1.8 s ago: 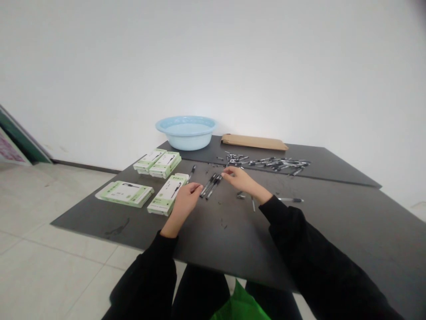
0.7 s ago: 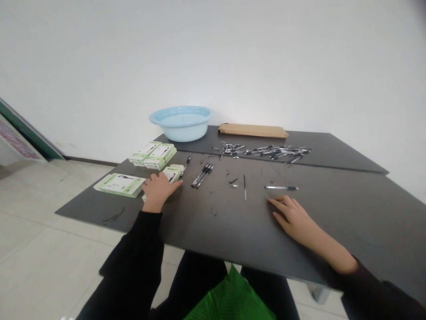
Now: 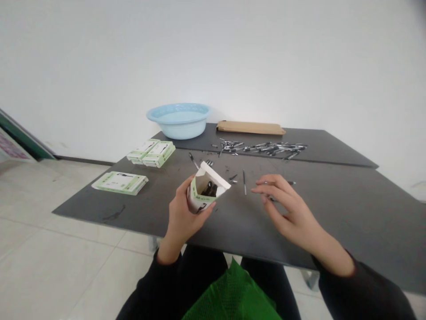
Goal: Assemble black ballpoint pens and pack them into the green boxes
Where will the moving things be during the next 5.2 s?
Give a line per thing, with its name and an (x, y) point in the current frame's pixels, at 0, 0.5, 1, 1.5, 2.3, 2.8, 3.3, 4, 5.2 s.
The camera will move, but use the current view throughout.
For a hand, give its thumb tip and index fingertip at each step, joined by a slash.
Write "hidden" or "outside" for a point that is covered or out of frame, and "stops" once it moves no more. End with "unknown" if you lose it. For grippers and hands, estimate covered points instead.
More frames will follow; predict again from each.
open green and white pen box: (205, 189) (210, 206) (220, 203) (221, 206) (160, 195) (170, 192) (201, 192) (226, 203) (216, 210)
small bunch of black pens: (208, 164) (208, 164) (208, 164) (208, 164) (202, 172) (211, 183) (219, 164) (272, 167) (252, 195)
left hand: (210, 202)/(192, 178) (223, 214)/(202, 191) (223, 216)/(209, 193) (230, 217)/(203, 191) (172, 202)/(149, 180) (179, 200)/(160, 179) (207, 204)/(190, 178) (230, 214)/(210, 187) (225, 219)/(200, 195)
right hand: (267, 202)/(251, 193) (233, 210)/(212, 191) (231, 202)/(226, 180) (237, 217)/(221, 202) (208, 165)/(214, 168) (203, 177)/(210, 169) (220, 172)/(219, 172) (256, 171)/(250, 171) (236, 179)/(231, 190)

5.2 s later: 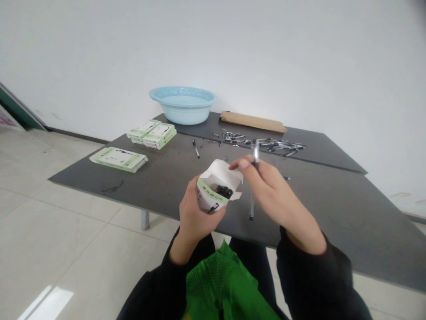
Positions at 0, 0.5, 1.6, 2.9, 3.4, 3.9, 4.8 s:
open green and white pen box: (216, 190) (206, 193) (179, 182) (166, 152) (169, 153) (164, 156) (164, 156)
small bunch of black pens: (254, 176) (225, 163) hidden hidden hidden hidden hidden
black capped pen: (196, 148) (196, 148) (206, 142) hidden hidden hidden hidden
clear pen barrel with black grip: (283, 178) (283, 178) (283, 178) (283, 178) (273, 176) (250, 166) (224, 162)
left hand: (221, 201)/(201, 176) (217, 201)/(197, 176) (188, 188)/(165, 168) (176, 155)/(166, 138) (178, 148)/(172, 141) (244, 160)/(247, 170) (230, 159)/(229, 161)
right hand: (240, 161)/(232, 173) (203, 162)/(210, 179) (203, 141)/(206, 148) (273, 181)/(269, 178) (277, 176)/(272, 172) (255, 171)/(247, 170) (268, 189)/(267, 191)

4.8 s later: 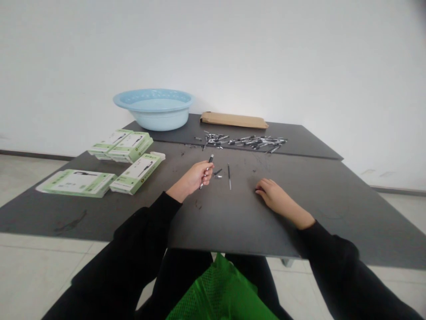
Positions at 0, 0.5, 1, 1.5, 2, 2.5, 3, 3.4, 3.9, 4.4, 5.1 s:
clear pen barrel with black grip: (206, 172) (205, 170) (212, 177) (211, 183) (210, 184) (189, 161) (181, 162) (176, 161) (175, 163) (175, 161) (210, 163)
thin ink refill: (229, 177) (229, 177) (244, 178) (235, 160) (235, 161) hidden hidden hidden hidden hidden hidden
left hand: (214, 166)/(213, 169) (213, 167)/(212, 171) (223, 173)/(226, 177) (224, 172)/(226, 179) (224, 175)/(226, 179) (194, 151)/(199, 153) (186, 150)/(189, 153) (180, 149)/(185, 152) (180, 150)/(184, 151) (182, 150)/(186, 152) (218, 154)/(218, 161)
right hand: (257, 191)/(256, 193) (233, 164)/(233, 168) (243, 167)/(242, 172) (247, 147)/(244, 154) (249, 147)/(246, 154) (252, 162)/(246, 155) (224, 167)/(215, 168) (219, 172)/(213, 170) (223, 164)/(223, 167) (219, 170)/(220, 170) (260, 136)/(258, 141)

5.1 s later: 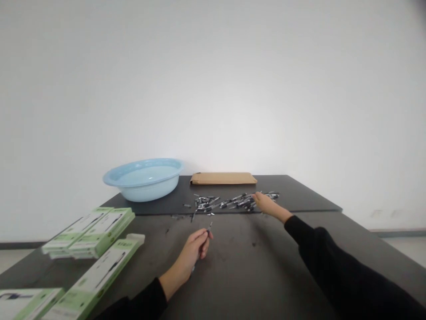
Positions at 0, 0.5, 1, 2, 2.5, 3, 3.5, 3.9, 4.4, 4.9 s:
clear pen barrel with black grip: (201, 249) (219, 234) (220, 237) (165, 264) (161, 270) (164, 265) (192, 267) (193, 272) (193, 270) (197, 271)
silver pen tip: hidden hidden hidden hidden (211, 215) (213, 216) (221, 248) (215, 247) (211, 252) (211, 257)
left hand: (210, 231)/(212, 238) (222, 223)/(227, 236) (223, 226)/(228, 240) (173, 248)/(178, 258) (171, 247)/(176, 256) (173, 246)/(177, 254) (202, 262)/(206, 269) (203, 265)/(207, 275) (204, 266)/(207, 276) (208, 266)/(214, 273)

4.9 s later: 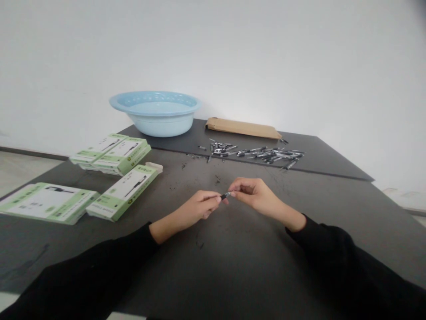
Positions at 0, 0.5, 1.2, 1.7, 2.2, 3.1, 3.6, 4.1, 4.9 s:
clear pen barrel with black grip: (213, 202) (230, 213) (230, 213) (234, 215) (231, 211) (211, 182) (190, 161) (196, 168) (214, 190)
silver pen tip: (229, 194) (248, 196) (247, 195) (248, 193) (248, 192) (226, 171) (200, 148) (207, 154) hidden
clear pen cap with black clip: hidden hidden hidden hidden hidden hidden (209, 158) (217, 184) (241, 179)
left hand: (225, 200)/(229, 206) (243, 197)/(245, 208) (240, 199)/(242, 206) (236, 201)/(250, 209) (238, 197)/(244, 213) (216, 182)/(221, 185) (192, 163)/(197, 167) (199, 168)/(203, 173) (217, 190)/(223, 192)
right hand: (231, 195)/(230, 196) (249, 193)/(247, 197) (247, 194)/(246, 197) (248, 191)/(247, 195) (248, 190)/(246, 193) (228, 179)/(226, 176) (214, 158)/(208, 158) (220, 188)/(217, 187) (244, 181)/(242, 177)

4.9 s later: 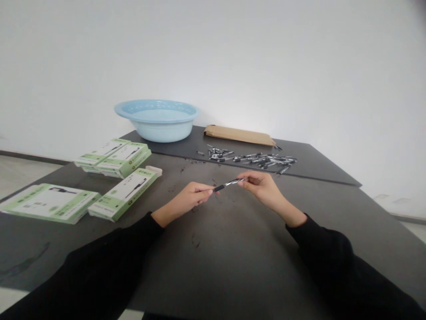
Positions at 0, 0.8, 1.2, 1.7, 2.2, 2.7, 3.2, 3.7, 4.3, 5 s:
clear pen barrel with black grip: (210, 192) (212, 197) (209, 195) (200, 182) (171, 178) stops
clear pen cap with black clip: (236, 181) (232, 191) (231, 193) (214, 190) (186, 180) stops
pile of clear and black pen barrels: (268, 162) (268, 162) (268, 162) (268, 162) (268, 162) (268, 162) (264, 158) (263, 164) (257, 186) (261, 189)
left hand: (213, 191)/(219, 195) (216, 199)/(221, 202) (211, 189)/(216, 196) (200, 181)/(204, 173) (188, 182)/(182, 171) (185, 183)/(181, 172) (183, 186)/(181, 175) (184, 185)/(181, 174) (187, 180)/(182, 167) (233, 186)/(232, 172)
right hand: (238, 183)/(236, 180) (233, 193)/(231, 192) (231, 193)/(231, 196) (219, 195)/(219, 190) (236, 189)/(228, 186) (281, 149)/(279, 149) (271, 146)/(270, 143) (260, 164)/(256, 160) (254, 186)/(248, 178) (286, 154)/(283, 150)

